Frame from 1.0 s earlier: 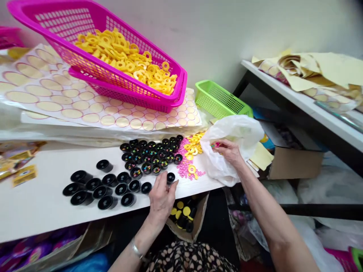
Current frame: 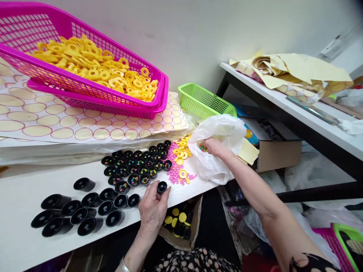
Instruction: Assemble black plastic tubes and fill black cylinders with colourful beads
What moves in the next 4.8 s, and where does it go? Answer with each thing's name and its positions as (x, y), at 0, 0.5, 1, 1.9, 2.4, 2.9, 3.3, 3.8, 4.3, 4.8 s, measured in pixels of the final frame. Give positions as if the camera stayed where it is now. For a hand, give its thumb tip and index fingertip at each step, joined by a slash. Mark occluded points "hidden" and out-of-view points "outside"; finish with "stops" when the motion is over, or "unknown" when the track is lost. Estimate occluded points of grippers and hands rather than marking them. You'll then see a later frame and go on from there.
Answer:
small pink scoop: (203, 148) (201, 149) (165, 187) (214, 151) (230, 132) (239, 126) (215, 146) (205, 151) (205, 150) (168, 183)
left hand: (168, 187)/(161, 181) (168, 188)/(163, 182) (167, 192)/(165, 185) (171, 199)/(166, 191) (203, 157)/(206, 157) (202, 163)/(206, 163) (202, 169)/(207, 165) (186, 189)/(190, 186) (170, 195)/(162, 183) (167, 191)/(164, 183)
right hand: (207, 150)/(205, 150) (200, 155)/(197, 148) (169, 188)/(168, 190) (210, 155)/(211, 151) (227, 132)/(227, 130) (234, 126)/(231, 125) (220, 147)/(215, 149) (205, 153)/(204, 155) (204, 156)/(203, 152) (171, 184)/(170, 188)

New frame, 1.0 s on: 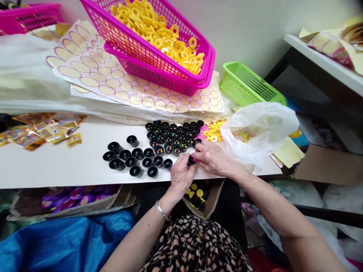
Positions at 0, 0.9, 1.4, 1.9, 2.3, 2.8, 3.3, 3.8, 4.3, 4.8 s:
small pink scoop: (194, 159) (254, 136) (274, 122) (293, 115) (250, 134) (236, 138) (241, 135) (197, 156) (196, 154) (210, 148)
white plastic bag of beads: (258, 134) (258, 134) (251, 131) (255, 127) (259, 131) (258, 135) stops
left hand: (193, 164)/(193, 157) (198, 170)/(198, 160) (234, 143)/(236, 143) (231, 148)/(235, 150) (231, 154)/(236, 151) (214, 165)/(221, 163) (198, 166)/(195, 153) (194, 163)/(192, 155) stops
right hand: (198, 161)/(196, 162) (249, 139)/(250, 136) (271, 121)/(270, 120) (284, 115)/(281, 113) (257, 136)/(249, 137) (235, 140)/(233, 142) (239, 141)/(237, 136) (199, 158)/(198, 161) (199, 158)/(197, 160) (213, 148)/(209, 151)

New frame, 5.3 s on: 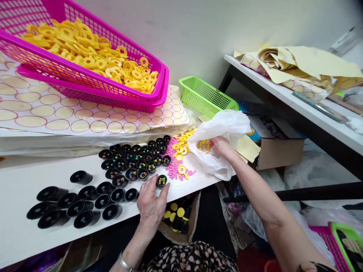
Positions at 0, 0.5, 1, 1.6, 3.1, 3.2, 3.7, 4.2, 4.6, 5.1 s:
small pink scoop: (212, 143) (201, 146) (194, 152) (136, 195) (211, 148) (207, 151) (201, 145) (135, 197) (123, 195) (156, 173)
left hand: (167, 183)/(159, 174) (167, 183)/(159, 174) (162, 201)/(157, 189) (143, 218)/(137, 211) (153, 196)/(144, 187) (154, 195)/(145, 186) (141, 219)/(135, 213) (117, 227)/(103, 223) (121, 221)/(111, 216) (121, 220)/(111, 214)
right hand: (214, 145)/(210, 144) (199, 149)/(197, 148) (192, 159)/(194, 151) (137, 197)/(136, 200) (212, 150)/(209, 151) (209, 151)/(206, 152) (201, 150)/(202, 146) (137, 202)/(137, 198) (126, 194)/(127, 199) (123, 197)/(126, 199)

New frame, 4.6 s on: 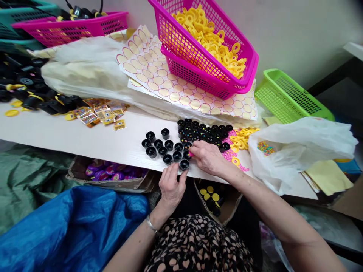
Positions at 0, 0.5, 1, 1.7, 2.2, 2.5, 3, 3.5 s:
black plastic cylinder: (184, 164) (184, 164) (189, 164) (200, 159) stops
small pink scoop: (191, 153) (220, 149) (251, 144) (257, 143) (265, 145) (217, 157) (241, 154) (263, 150)
left hand: (185, 171)/(182, 164) (185, 170)/(181, 162) (191, 169)/(187, 162) (201, 164)/(198, 154) (203, 166)/(199, 157) stops
right hand: (195, 154)/(192, 158) (192, 155)/(192, 158) (249, 147)/(247, 146) (257, 145)/(255, 144) (260, 152)/(262, 146) (217, 160)/(216, 161) (207, 164)/(206, 166) (259, 152)/(258, 150)

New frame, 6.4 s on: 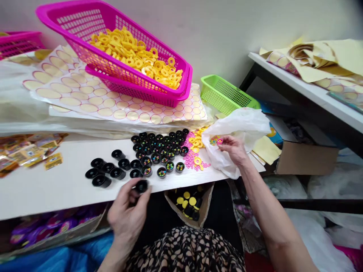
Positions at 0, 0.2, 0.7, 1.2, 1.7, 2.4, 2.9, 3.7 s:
black plastic cylinder: (141, 187) (172, 183) (176, 187) (174, 186) (150, 183) (153, 175) stops
black plastic cylinder: (136, 174) (136, 174) (136, 174) (136, 174) (136, 174) (136, 174) (136, 174) (158, 185)
small pink scoop: (220, 141) (208, 158) (195, 169) (183, 182) (231, 149) (217, 143) (215, 141) (175, 176)
left hand: (149, 186)/(139, 177) (177, 186)/(172, 177) (181, 188)/(181, 181) (182, 188)/(179, 180) (155, 183)/(150, 177) (156, 182)/(152, 175) (139, 182)/(129, 177) (162, 187)/(158, 180)
right hand: (219, 145)/(221, 141) (207, 164)/(207, 157) (187, 184)/(183, 187) (184, 183)/(178, 186) (230, 148)/(229, 149) (218, 146)/(216, 145) (213, 144)/(215, 141) (176, 182)/(173, 180)

